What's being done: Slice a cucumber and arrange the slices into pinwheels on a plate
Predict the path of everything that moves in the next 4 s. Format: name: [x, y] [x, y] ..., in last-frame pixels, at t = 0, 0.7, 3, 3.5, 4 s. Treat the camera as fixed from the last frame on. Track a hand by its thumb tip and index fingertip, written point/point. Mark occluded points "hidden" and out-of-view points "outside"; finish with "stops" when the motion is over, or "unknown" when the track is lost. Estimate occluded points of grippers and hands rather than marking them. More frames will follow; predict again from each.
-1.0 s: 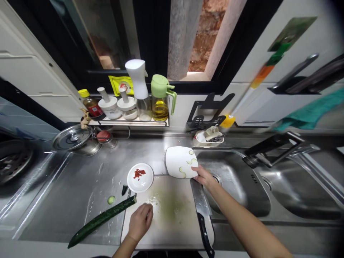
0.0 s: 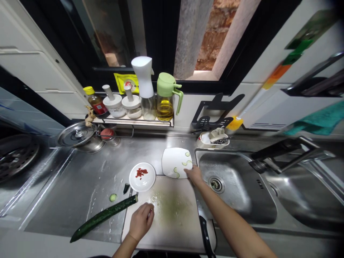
long dark green cucumber: [104, 216] [104, 216] [103, 217] [123, 224] [144, 226]
left hand: [151, 210]/[154, 208] [150, 210]/[154, 207] [133, 206]/[131, 198] [149, 214]/[150, 202] [171, 214]/[172, 204]
right hand: [185, 169]/[187, 166] [181, 164]/[187, 150] unknown

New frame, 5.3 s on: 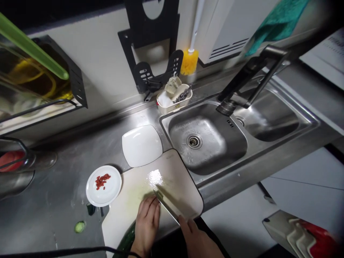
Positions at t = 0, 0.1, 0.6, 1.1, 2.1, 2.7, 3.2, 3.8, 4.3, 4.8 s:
black-handled kitchen knife: [172, 213] [172, 215] [172, 216] [172, 214] [168, 208] [164, 202] [169, 206] [172, 216] [171, 215] [167, 209]
right hand: [194, 242]/[177, 217] [194, 244]/[177, 219] [194, 244]/[178, 222] [193, 244]/[177, 223] [187, 231]/[173, 220] [181, 221]/[169, 213] [192, 232]/[176, 215] [195, 247]/[180, 227] [193, 243]/[178, 227] unknown

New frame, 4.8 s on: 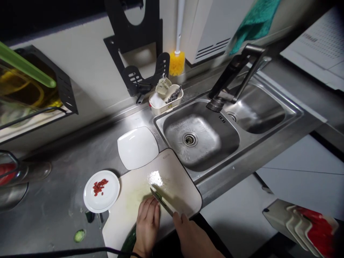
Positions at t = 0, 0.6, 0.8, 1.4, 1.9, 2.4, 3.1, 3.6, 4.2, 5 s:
black-handled kitchen knife: [167, 207] [162, 201] [165, 198] [170, 210] [170, 212] [167, 210] [163, 202] [160, 199] [170, 212] [169, 211]

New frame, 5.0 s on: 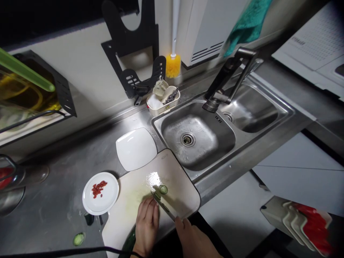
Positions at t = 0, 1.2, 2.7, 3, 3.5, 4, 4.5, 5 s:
black-handled kitchen knife: [168, 211] [160, 199] [168, 207] [169, 206] [169, 213] [169, 213] [169, 213] [168, 211]
left hand: [155, 207]/[158, 200] [155, 207]/[159, 201] [149, 197]/[152, 187] [154, 207]/[157, 200] stops
right hand: [189, 234]/[176, 223] [173, 213]/[166, 214] [196, 229]/[178, 209] [191, 230]/[175, 213] [192, 238]/[175, 218] [192, 239]/[175, 219] [192, 238]/[176, 219] [189, 235]/[175, 220]

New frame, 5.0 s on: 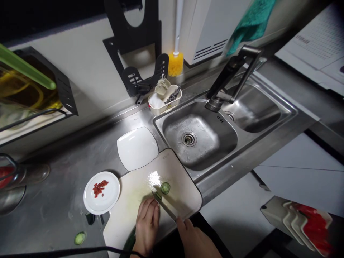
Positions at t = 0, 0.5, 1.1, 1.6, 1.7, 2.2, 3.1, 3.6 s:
black-handled kitchen knife: [169, 211] [167, 208] [162, 201] [166, 201] [168, 204] [170, 213] [166, 208] [162, 202]
right hand: [191, 236]/[176, 220] [187, 230]/[174, 219] [178, 218]/[168, 215] [186, 222]/[173, 211] [190, 229]/[175, 215] [192, 236]/[178, 221] [185, 229]/[173, 222] [178, 219]/[169, 215]

